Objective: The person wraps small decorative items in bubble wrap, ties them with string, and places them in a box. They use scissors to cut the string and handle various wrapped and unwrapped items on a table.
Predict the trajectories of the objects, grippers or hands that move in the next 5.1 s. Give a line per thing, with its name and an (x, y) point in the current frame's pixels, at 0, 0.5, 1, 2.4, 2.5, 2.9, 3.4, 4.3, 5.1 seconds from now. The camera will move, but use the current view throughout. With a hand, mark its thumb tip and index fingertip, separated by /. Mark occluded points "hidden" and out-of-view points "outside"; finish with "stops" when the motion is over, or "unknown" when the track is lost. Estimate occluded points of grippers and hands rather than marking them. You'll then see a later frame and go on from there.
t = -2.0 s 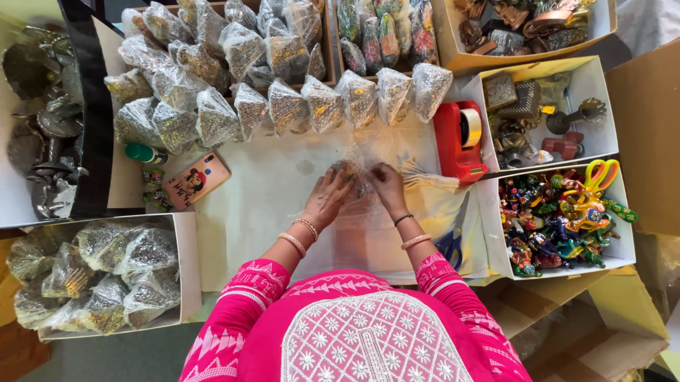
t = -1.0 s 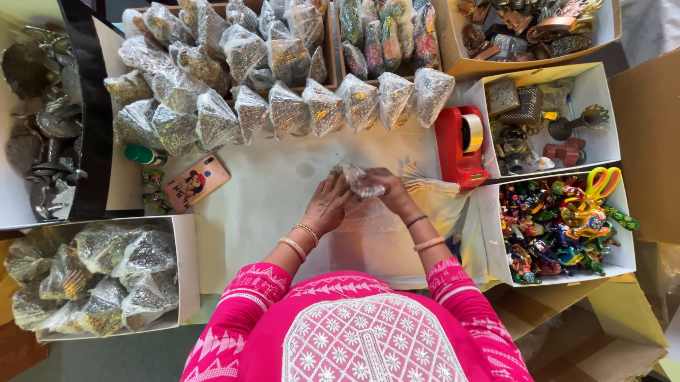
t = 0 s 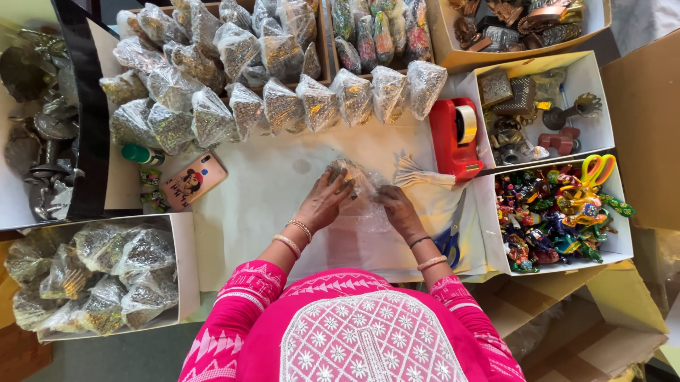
small ornament in clear bubble wrap: (353, 180) (347, 175) (336, 179) (353, 181) (352, 181) (352, 178) (356, 187) (360, 192) (359, 184)
left hand: (336, 203)/(352, 183) (335, 205)/(352, 188) (321, 211)/(313, 188) (349, 183)/(354, 173) (348, 183)/(354, 172) (337, 182)/(339, 172) (346, 193)/(355, 165) (352, 190)/(356, 174) (352, 192)/(350, 160)
right hand: (386, 203)/(375, 198) (355, 184)/(345, 171) (347, 191)/(345, 181) (372, 175)/(358, 174) (368, 177)/(357, 175) (364, 187)/(363, 175) (364, 191)/(361, 182) (373, 183)/(375, 165) (360, 190)/(368, 178)

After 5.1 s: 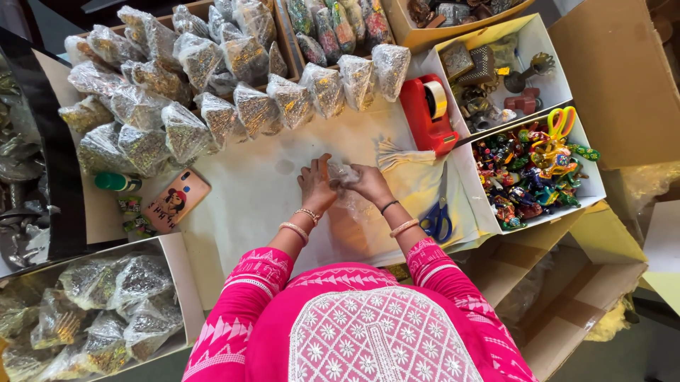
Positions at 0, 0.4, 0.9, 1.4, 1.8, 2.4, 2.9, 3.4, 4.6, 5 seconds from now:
small ornament in clear bubble wrap: (342, 178) (342, 185) (344, 188) (349, 194) (349, 193) (339, 180) (337, 177) stops
left hand: (336, 187)/(329, 155) (334, 186)/(341, 164) (344, 183)/(343, 172) (340, 185)/(342, 171) (340, 186)/(342, 171) (336, 188)/(340, 168) (335, 190)/(339, 165) (337, 188)/(332, 161) (338, 192)/(333, 166) (329, 187)/(329, 166)
right hand: (344, 184)/(349, 171) (355, 195)/(346, 188) (348, 211)/(345, 191) (363, 227)/(365, 211) (374, 205)/(370, 195) (342, 186)/(340, 168) (336, 181)/(340, 168) (341, 182)/(343, 176) (339, 188)/(340, 180) (336, 185)/(338, 168)

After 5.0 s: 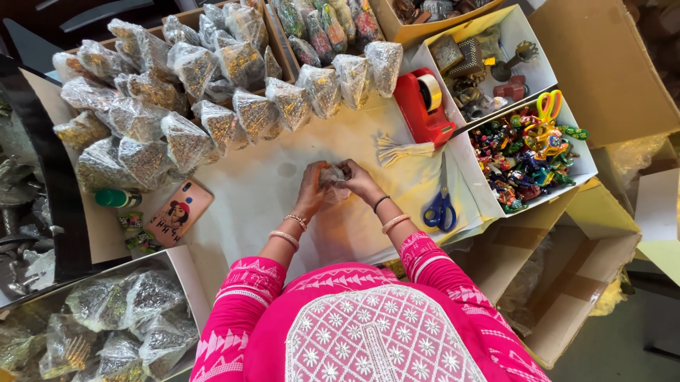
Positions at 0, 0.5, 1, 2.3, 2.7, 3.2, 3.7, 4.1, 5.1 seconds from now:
small ornament in clear bubble wrap: (333, 178) (329, 178) (330, 180) (322, 174) (318, 170) (321, 172) (326, 179) stops
left hand: (329, 186)/(327, 165) (330, 184)/(321, 169) (331, 179)/(318, 169) (320, 176)/(316, 168) (323, 177)/(308, 158) (324, 180)/(314, 169) stops
right hand: (334, 184)/(335, 167) (332, 186)/(335, 173) (337, 187)/(340, 180) (327, 176)/(326, 168) (325, 175)/(327, 165) (322, 181)/(328, 171) (343, 168)/(341, 152) (333, 188)/(335, 165) (339, 177)/(341, 172)

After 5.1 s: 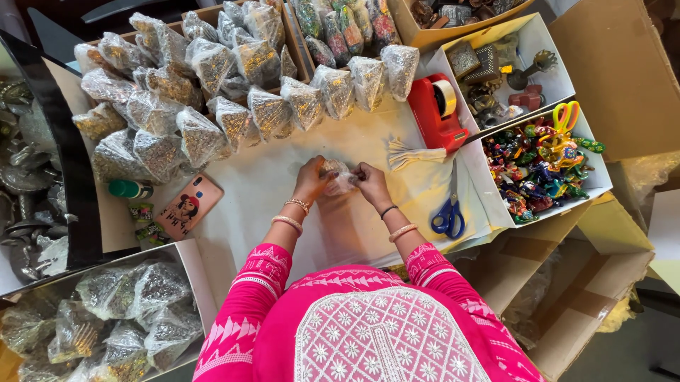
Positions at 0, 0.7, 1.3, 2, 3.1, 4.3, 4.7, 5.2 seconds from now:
left hand: (337, 174)/(324, 164) (336, 173)/(324, 165) (335, 173)/(322, 154) (340, 189)/(331, 162) (339, 184)/(329, 165) (327, 184)/(321, 173) stops
right hand: (349, 179)/(352, 174) (351, 173)/(352, 173) (340, 182)/(342, 170) (343, 180)/(343, 165) (340, 178)/(343, 167) (331, 190)/(335, 177) (340, 190)/(341, 181) (343, 187)/(346, 172)

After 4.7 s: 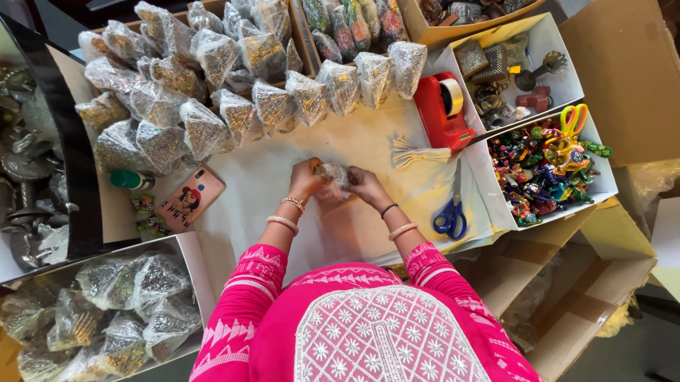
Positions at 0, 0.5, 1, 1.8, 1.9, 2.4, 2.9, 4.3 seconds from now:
left hand: (331, 179)/(324, 169) (333, 179)/(322, 167) (307, 175)/(306, 166) (327, 184)/(326, 177) (321, 182)/(323, 171) (324, 177)/(320, 166) (331, 190)/(330, 181) (338, 187)/(335, 178)
right hand: (341, 188)/(343, 179) (345, 186)/(348, 170) (332, 184)/(334, 169) (331, 185)/(339, 172) (331, 185)/(338, 172) (335, 182)/(335, 173) (337, 187)/(336, 171) (440, 225)/(452, 214)

